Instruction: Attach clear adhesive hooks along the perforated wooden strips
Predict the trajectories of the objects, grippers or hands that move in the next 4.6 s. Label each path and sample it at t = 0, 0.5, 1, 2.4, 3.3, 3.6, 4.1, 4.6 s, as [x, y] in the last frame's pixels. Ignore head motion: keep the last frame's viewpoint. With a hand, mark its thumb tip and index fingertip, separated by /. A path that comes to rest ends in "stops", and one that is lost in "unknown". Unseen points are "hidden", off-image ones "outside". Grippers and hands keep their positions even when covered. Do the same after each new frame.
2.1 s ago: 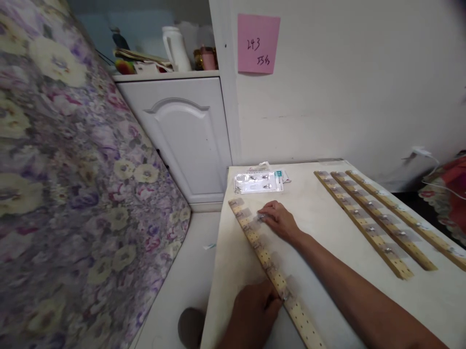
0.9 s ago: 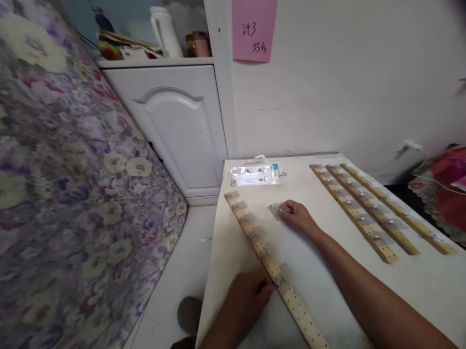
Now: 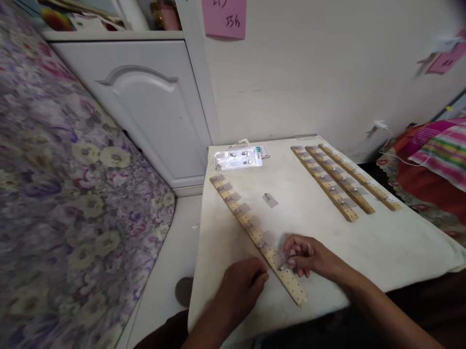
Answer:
right hand: [287, 261]/[286, 255] [283, 261]/[283, 255] [282, 261]/[283, 255] [284, 261]/[284, 256] [283, 262]/[284, 255] [283, 257]/[282, 253] [274, 208]/[278, 204] [270, 205]/[273, 198]

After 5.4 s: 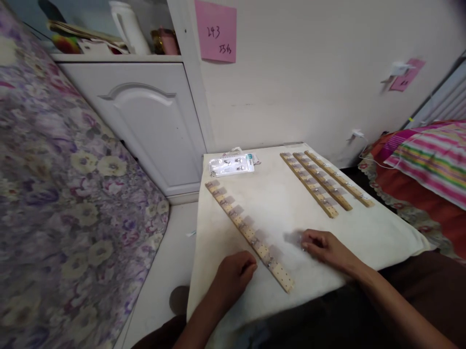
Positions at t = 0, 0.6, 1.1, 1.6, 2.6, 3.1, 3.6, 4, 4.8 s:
clear adhesive hook: [296, 238] [308, 250] [301, 299] [300, 286] [297, 278] [297, 279] [294, 280] [295, 281] [298, 290]
left hand: [253, 266]/[255, 272] [254, 275]/[255, 275] [299, 313]/[287, 289] [292, 298]/[282, 280] [280, 307]/[286, 283] [279, 305]/[284, 282] [281, 304]/[285, 282] [278, 303]/[286, 283] [293, 311]/[283, 288]
right hand: [304, 245]/[306, 248] [311, 251]/[321, 261] [302, 296]/[308, 305] [296, 281]/[301, 281] [294, 272]/[297, 273] [293, 273]/[298, 273] [291, 274]/[294, 271] [299, 270]/[296, 266] [311, 295]/[300, 288]

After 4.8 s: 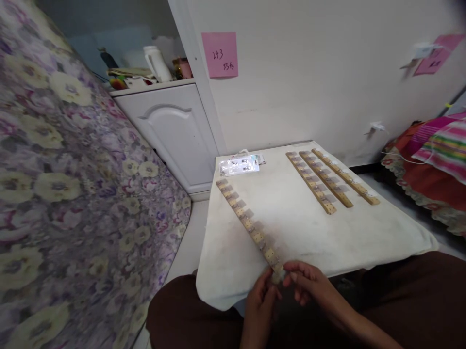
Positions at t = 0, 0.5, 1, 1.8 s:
clear adhesive hook: [279, 268] [279, 261] stops
right hand: [289, 273]/[284, 269] [284, 266]/[287, 267] [281, 267]/[279, 265] [279, 264]/[275, 262]

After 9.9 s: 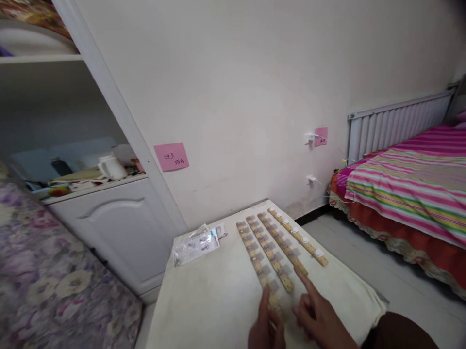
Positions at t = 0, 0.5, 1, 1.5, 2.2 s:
left hand: [277, 310]/[262, 281] [257, 276]/[234, 247] [252, 278]/[230, 252] [252, 280]/[229, 254] [277, 332]/[276, 316]
right hand: [293, 306]/[294, 272] [301, 261]/[300, 226] [300, 262]/[298, 227] [298, 265]/[294, 233] [290, 324]/[292, 317]

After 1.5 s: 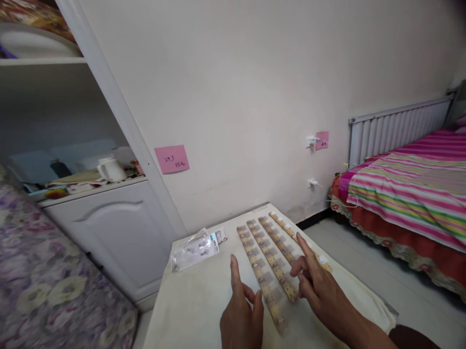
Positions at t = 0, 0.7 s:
left hand: [255, 290]/[230, 262] [280, 346]/[279, 329]
right hand: [303, 274]/[298, 239] [295, 338]/[296, 330]

